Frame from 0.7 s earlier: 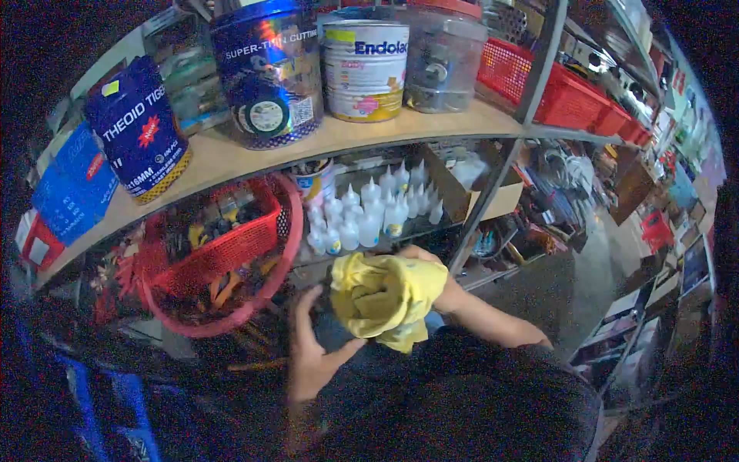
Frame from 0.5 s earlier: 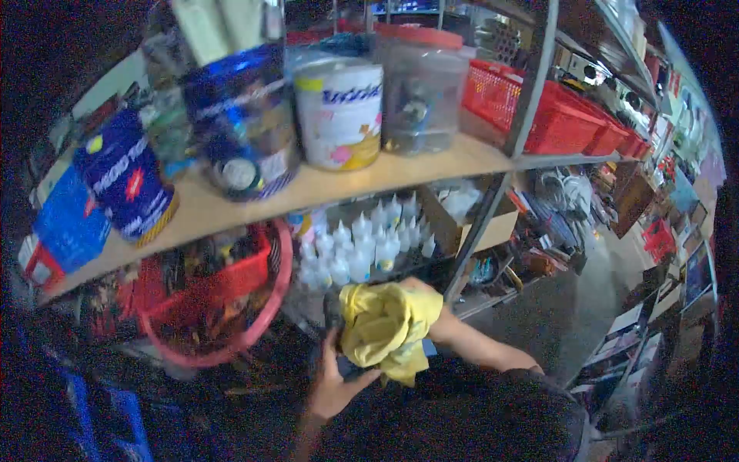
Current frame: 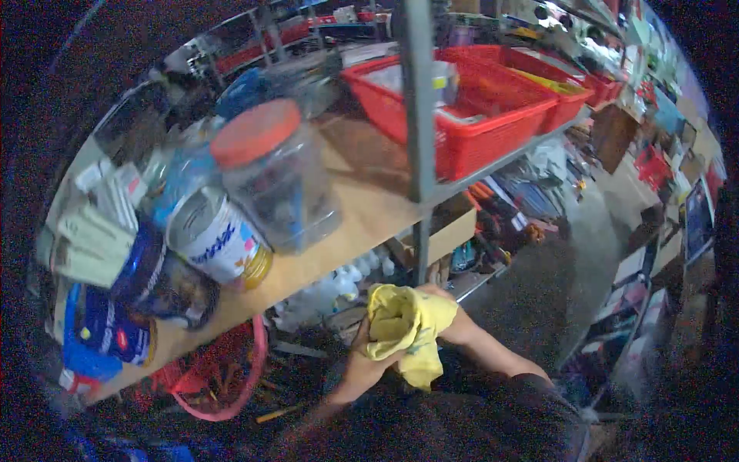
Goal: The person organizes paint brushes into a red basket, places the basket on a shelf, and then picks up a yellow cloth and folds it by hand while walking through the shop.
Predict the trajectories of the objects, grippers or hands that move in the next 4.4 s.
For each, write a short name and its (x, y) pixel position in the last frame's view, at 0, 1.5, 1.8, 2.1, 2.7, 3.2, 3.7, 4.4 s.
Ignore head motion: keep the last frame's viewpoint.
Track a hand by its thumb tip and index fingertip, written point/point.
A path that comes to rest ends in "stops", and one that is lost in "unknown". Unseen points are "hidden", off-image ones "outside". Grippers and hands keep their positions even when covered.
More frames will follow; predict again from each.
yellow cloth: (409, 327) (646, 204) (669, 211) (677, 176) (659, 135) (651, 116) (638, 101) (609, 74)
left hand: (408, 353)/(388, 316) (636, 187)/(634, 180) (663, 108)/(662, 108) (678, 95)/(678, 89) (656, 76)/(655, 71) (651, 80)/(650, 76) (640, 94)/(639, 92) (611, 75)/(605, 72)
right hand: (413, 334)/(409, 295) (664, 215)/(650, 213) (683, 214)/(674, 217) (690, 179)/(682, 183) (668, 136)/(662, 137) (659, 116)/(654, 117) (644, 100)/(639, 102) (611, 72)/(607, 72)

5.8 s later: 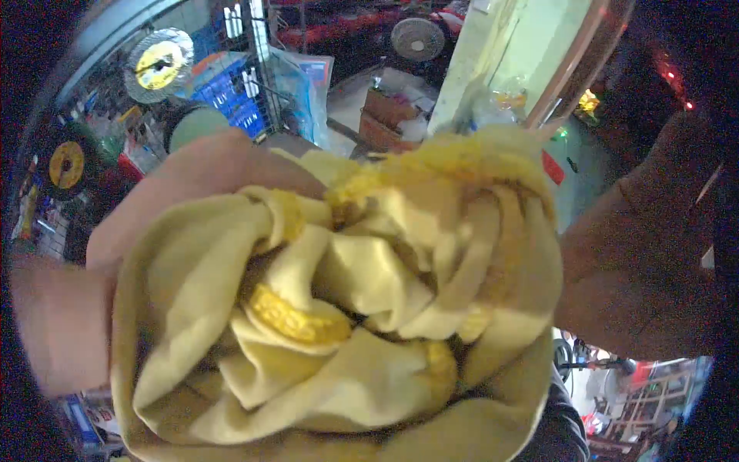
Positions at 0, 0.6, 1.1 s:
yellow cloth: (341, 312) (495, 120) (449, 73)
left hand: (238, 409)/(176, 309) (502, 138)/(486, 104) (444, 73)/(447, 57)
right hand: (681, 330)/(710, 272) (544, 112)/(528, 92) (453, 89)/(439, 86)

